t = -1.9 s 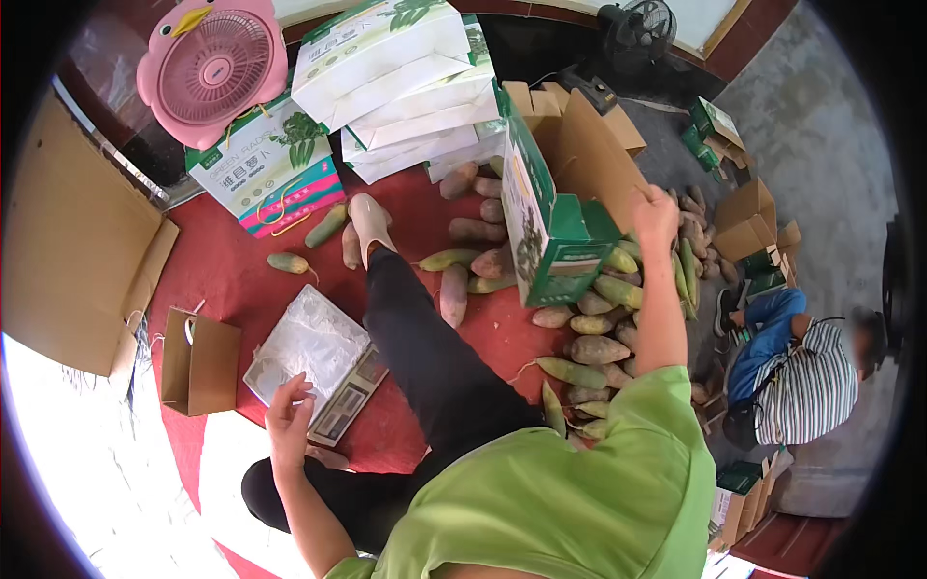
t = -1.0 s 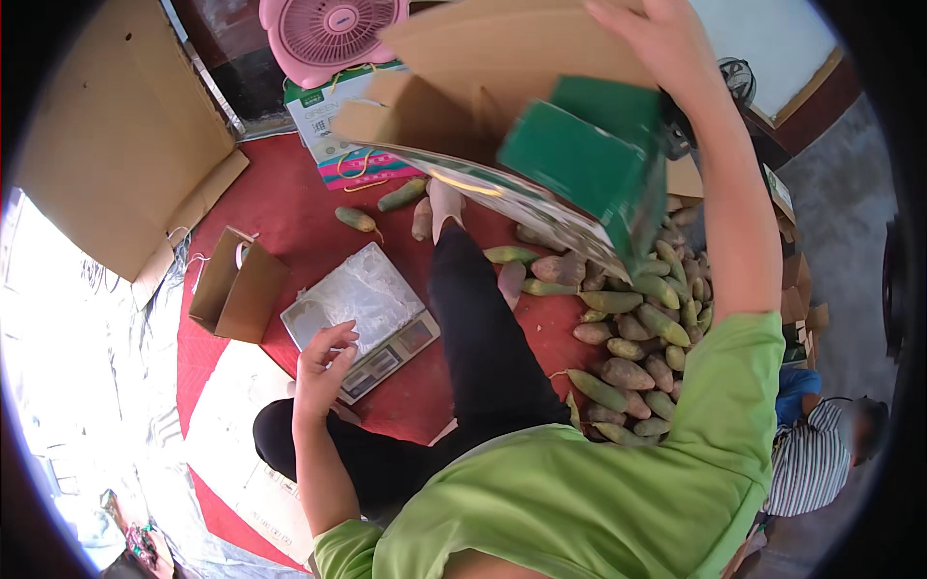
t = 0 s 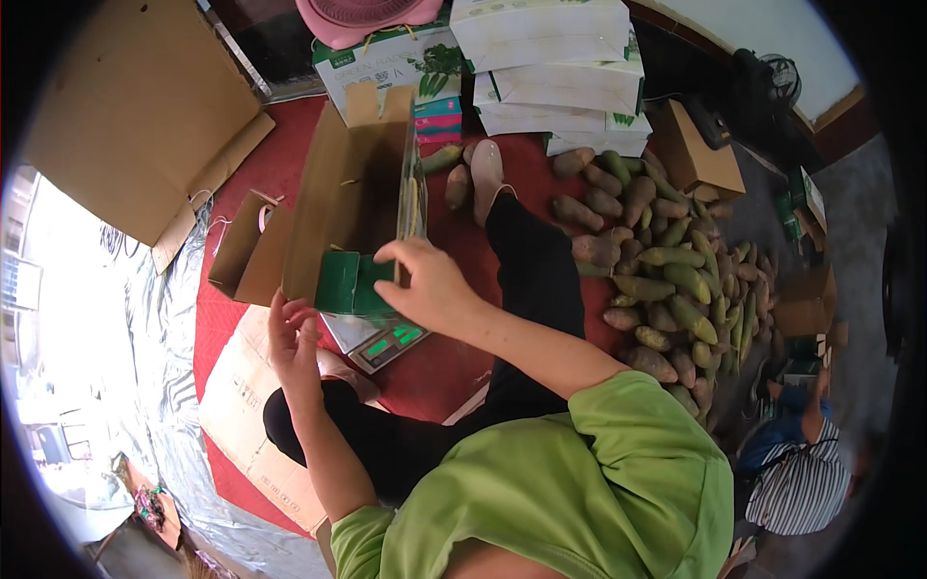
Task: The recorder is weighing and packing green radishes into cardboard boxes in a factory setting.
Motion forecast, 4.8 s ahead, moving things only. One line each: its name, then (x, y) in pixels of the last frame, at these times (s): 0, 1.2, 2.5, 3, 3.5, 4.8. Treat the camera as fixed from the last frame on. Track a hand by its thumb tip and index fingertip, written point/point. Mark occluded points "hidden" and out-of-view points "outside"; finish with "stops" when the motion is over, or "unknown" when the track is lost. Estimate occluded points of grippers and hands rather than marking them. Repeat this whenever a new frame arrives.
green and white cardboard gift box: (355, 210) (363, 240) (359, 250) (363, 253) (357, 259) (354, 258)
stout green radish: (692, 318) (692, 318) (695, 325) (682, 317) (621, 206) hidden
left hand: (313, 318)/(289, 291) (270, 348)/(268, 338) (303, 329)/(303, 316) (316, 337)/(321, 322) (327, 337)/(329, 322) (320, 340)/(321, 322)
right hand: (384, 284)/(385, 260) (383, 245)/(381, 246) (690, 316)/(695, 307) (688, 335)/(697, 311) (626, 239)/(630, 197) (337, 222)/(326, 207)

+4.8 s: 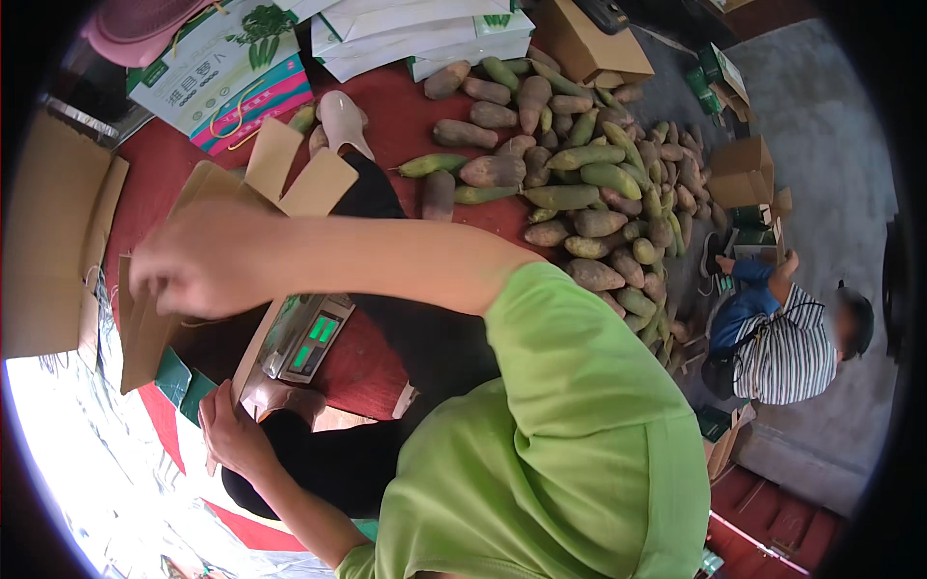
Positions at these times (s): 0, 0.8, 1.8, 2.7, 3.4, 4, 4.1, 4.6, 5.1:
green and white cardboard gift box: (225, 297) (229, 283) (232, 302) (233, 291) (235, 283) (233, 296) (236, 290) (250, 287) (231, 309)
plump purplish radish: (492, 171) (485, 172) (471, 95) (258, 301) (276, 265) stops
long purplish radish: (437, 195) (437, 195) (437, 195) (437, 195) (437, 195) (437, 195) (437, 195) (442, 185) (439, 157)
left hand: (233, 400)/(224, 382) (231, 412)/(223, 388) (241, 401)/(231, 383) (245, 403)/(238, 384) (232, 402)/(225, 382) (226, 414)/(217, 391) (232, 425)/(223, 396) (238, 417)/(229, 390) (238, 407)/(229, 383)
right hand: (165, 301)/(150, 288) (501, 174)/(490, 147) (461, 123)/(470, 78) (282, 299)/(263, 288) (324, 88)/(311, 59) (452, 230)/(459, 216) (439, 225)/(454, 209) (437, 218)/(469, 206) (460, 186)/(465, 162)

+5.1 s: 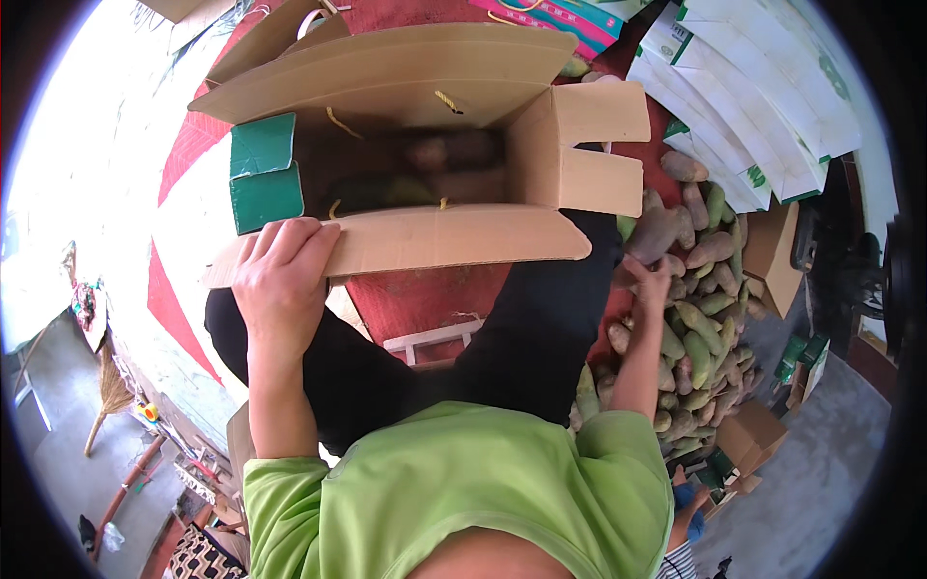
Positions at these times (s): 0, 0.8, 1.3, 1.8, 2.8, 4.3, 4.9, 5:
green and white cardboard gift box: (413, 162) (374, 160) (408, 160) (436, 144) (408, 135) (410, 151) (437, 145) (436, 147)
long purplish radish: (653, 234) (407, 162) (355, 163) stops
curved bright green radish: (700, 326) (700, 326) (700, 326) (700, 326) (691, 350) (452, 126) hidden hidden
left hand: (313, 254)/(331, 224) (337, 251)/(341, 238) (322, 243)/(338, 225) (313, 227)/(323, 208) (282, 236)/(294, 212) (317, 246)/(334, 220) (304, 227)/(317, 209) (301, 224)/(313, 206)
right hand: (629, 257)/(646, 244) (440, 193)/(433, 142) (423, 102)/(403, 65) (611, 279)/(614, 271) (701, 361)/(684, 355) (484, 161)/(461, 106) (665, 223)/(666, 211) (634, 265)/(637, 258)

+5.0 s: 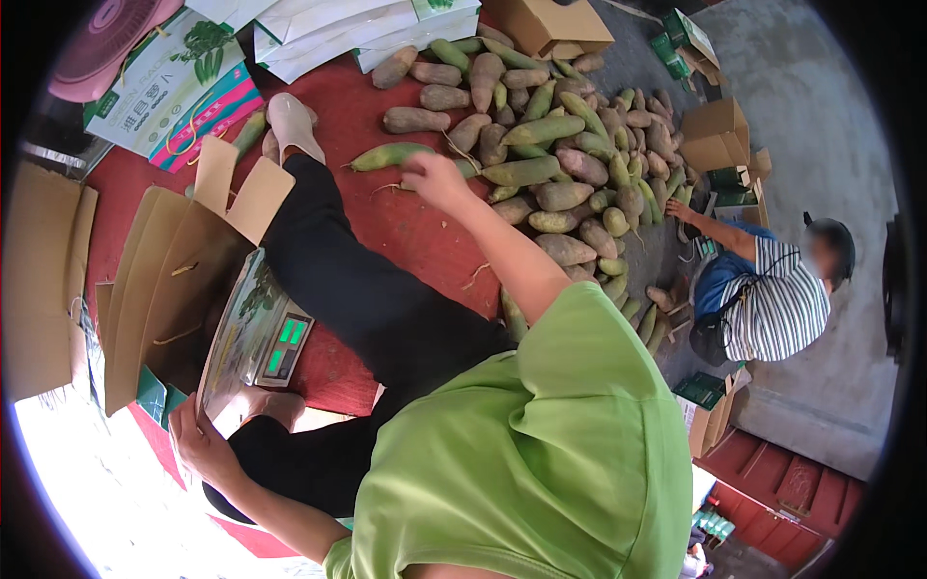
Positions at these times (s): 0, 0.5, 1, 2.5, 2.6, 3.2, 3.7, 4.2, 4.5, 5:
green and white cardboard gift box: (203, 297) (208, 296) (194, 303) (182, 320) (182, 319) (180, 329) (182, 329) (195, 298) (201, 296) (196, 307)
long olive-green radish: (521, 171) (521, 171) (522, 174) (364, 37) (340, 42) (184, 313) (209, 334) stops
right hand: (404, 176)/(405, 168) (529, 191)/(538, 184) (546, 165)/(551, 168) (436, 30)/outside (407, 28)/outside (182, 335)/(152, 326) (155, 314)/(136, 291) (430, 219)/(430, 213) (484, 260)/(485, 260) (435, 196)/(429, 186)

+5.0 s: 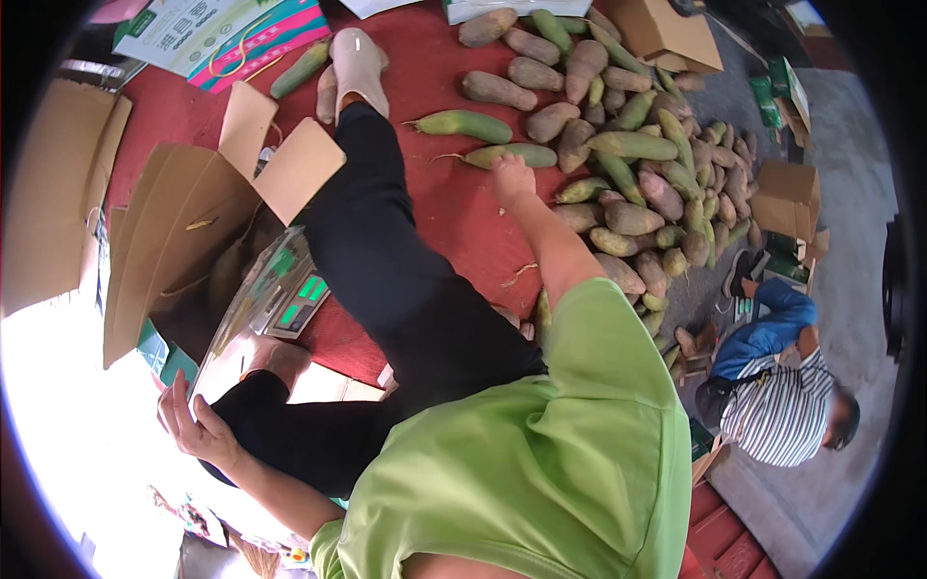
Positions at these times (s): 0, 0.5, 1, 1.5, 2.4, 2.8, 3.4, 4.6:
green and white cardboard gift box: (210, 268) (220, 246) (198, 273) (180, 322) (177, 338) (194, 342) (209, 282) (215, 265)
tapered green radish: (510, 155) (515, 172) (524, 155) (516, 78) (213, 293) stops
left hand: (192, 391)/(178, 373) (194, 402)/(179, 377) (205, 396)/(183, 378) (194, 389)/(173, 383) (188, 395)/(176, 390) (178, 390)/(169, 384) (173, 375)/(167, 365) (162, 388)/(159, 373)
right hand: (501, 178)/(497, 165) (497, 179)/(492, 162) (527, 173)/(531, 150) (531, 81)/(542, 47) (195, 254)/(158, 235) (476, 136)/(472, 121) (518, 277)/(516, 277) (590, 316)/(610, 291)

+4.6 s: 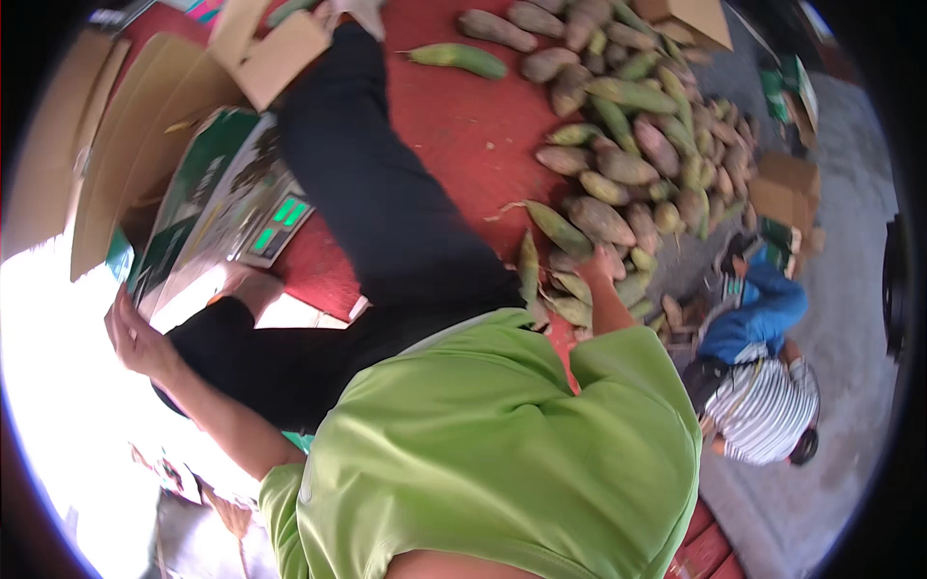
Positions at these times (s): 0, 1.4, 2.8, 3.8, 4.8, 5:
green and white cardboard gift box: (188, 174) (137, 217) (153, 238) (199, 162) (179, 192) (173, 186)
green radish with long root: (558, 229) outside hidden hidden hidden hidden
pointed yellow-green radish: (529, 268) (529, 268) (529, 268) (529, 268) (529, 247) (537, 239)
left hand: (121, 301)/(121, 286) (157, 289)/(142, 285) (138, 286)/(130, 283) (118, 308)/(118, 291) (124, 308)/(123, 294) (127, 302)/(124, 291)
right hand: (573, 266)/(595, 243) (434, 3)/outside (512, 217)/(513, 214) (520, 256)/(519, 255) (524, 270)/(528, 273) (529, 265)/(537, 262)

